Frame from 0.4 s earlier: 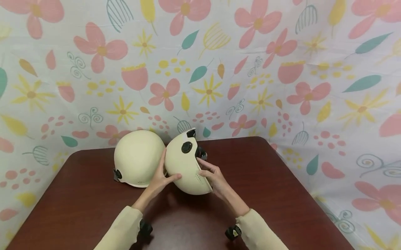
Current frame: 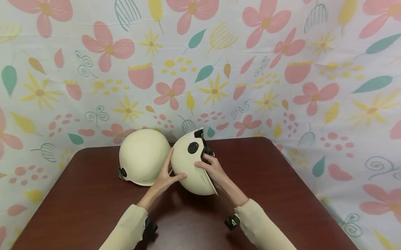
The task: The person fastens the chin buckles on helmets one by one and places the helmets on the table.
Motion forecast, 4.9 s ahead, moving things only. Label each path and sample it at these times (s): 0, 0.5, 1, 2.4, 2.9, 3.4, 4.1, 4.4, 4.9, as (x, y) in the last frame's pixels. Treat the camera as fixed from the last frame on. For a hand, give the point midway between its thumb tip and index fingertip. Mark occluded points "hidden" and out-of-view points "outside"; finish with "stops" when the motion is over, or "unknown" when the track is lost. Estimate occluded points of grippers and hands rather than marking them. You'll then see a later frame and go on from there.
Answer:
cream helmet: (192, 165) (191, 163) (190, 162) (193, 160) (192, 160) (200, 157) (199, 161) stops
left hand: (186, 159) (180, 159) (178, 161) (179, 160) (177, 158) (184, 157) stops
right hand: (201, 159) (203, 156) (208, 155) (213, 154) (217, 152) (226, 154) stops

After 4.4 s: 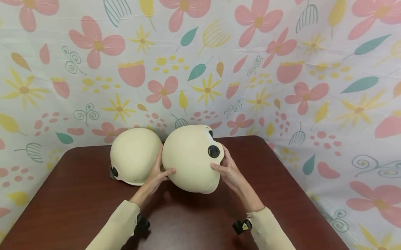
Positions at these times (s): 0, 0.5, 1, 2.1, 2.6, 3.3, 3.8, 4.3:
left hand: (176, 156) (175, 156) (174, 156) (175, 157) (172, 161) stops
right hand: (220, 153) (219, 153) (207, 146) (214, 151) (213, 150) stops

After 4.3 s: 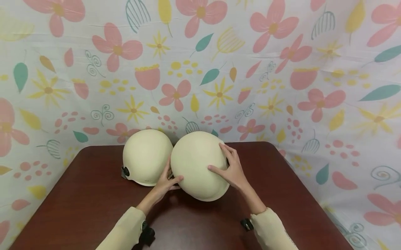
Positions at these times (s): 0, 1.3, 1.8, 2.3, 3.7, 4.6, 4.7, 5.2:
cream helmet: (200, 166) (205, 173) (206, 174) (206, 175) (225, 166) stops
left hand: (183, 165) (190, 165) (193, 165) (193, 165) (214, 156) (214, 155) (213, 155) (204, 158)
right hand: (221, 155) (230, 160) (232, 162) (233, 162) (250, 153) (255, 150) (256, 148) (233, 145)

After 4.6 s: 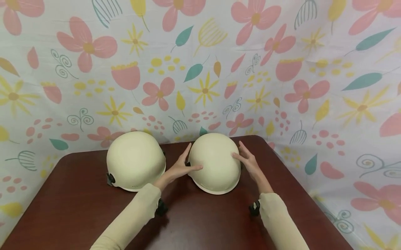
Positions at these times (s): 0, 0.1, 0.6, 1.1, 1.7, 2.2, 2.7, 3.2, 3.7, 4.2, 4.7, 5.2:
cream helmet: (136, 160) (136, 160) (136, 160) (136, 160) (136, 160) (136, 162) (136, 162) (137, 170) (138, 177) stops
left hand: (202, 154) (202, 154) (192, 158) (166, 157) (136, 152) (130, 154) (131, 155) (131, 162) (131, 169) (131, 171) (127, 173) (128, 174)
right hand: (244, 146) (244, 144) (222, 143) (195, 143) (167, 145) (155, 148) (154, 149) (158, 157) (160, 165) (154, 158) stops

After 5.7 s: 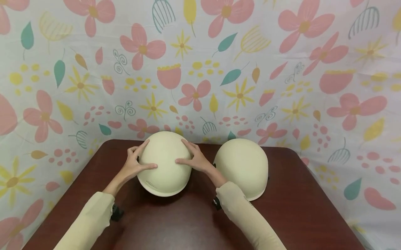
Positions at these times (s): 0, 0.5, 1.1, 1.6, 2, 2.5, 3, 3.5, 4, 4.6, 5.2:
left hand: (158, 152) (162, 146) (169, 144) (167, 142) (164, 142) (161, 143) (161, 143) (157, 143) (158, 140) (163, 138) (174, 140)
right hand: (185, 148) (189, 147) (187, 144) (192, 145) (193, 146) (190, 145) (184, 141) (185, 140) (188, 141) (191, 140) (186, 141)

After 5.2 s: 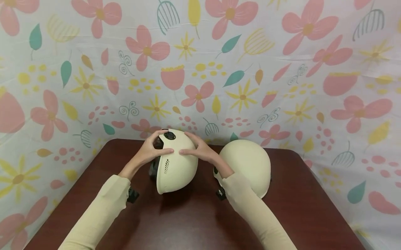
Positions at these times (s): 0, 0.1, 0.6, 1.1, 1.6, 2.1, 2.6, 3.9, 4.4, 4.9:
cream helmet: (175, 161) (176, 161) (176, 161) (171, 159) (172, 159) (174, 159) (173, 158) (173, 156) (166, 151) (167, 152)
left hand: (177, 140) (178, 140) (177, 140) (175, 142) (178, 141) (183, 142) (183, 141) (180, 151) (180, 160) (183, 167)
right hand: (189, 141) (190, 141) (192, 143) (190, 146) (191, 144) (181, 137) (182, 137) (187, 138) (191, 143) (194, 147)

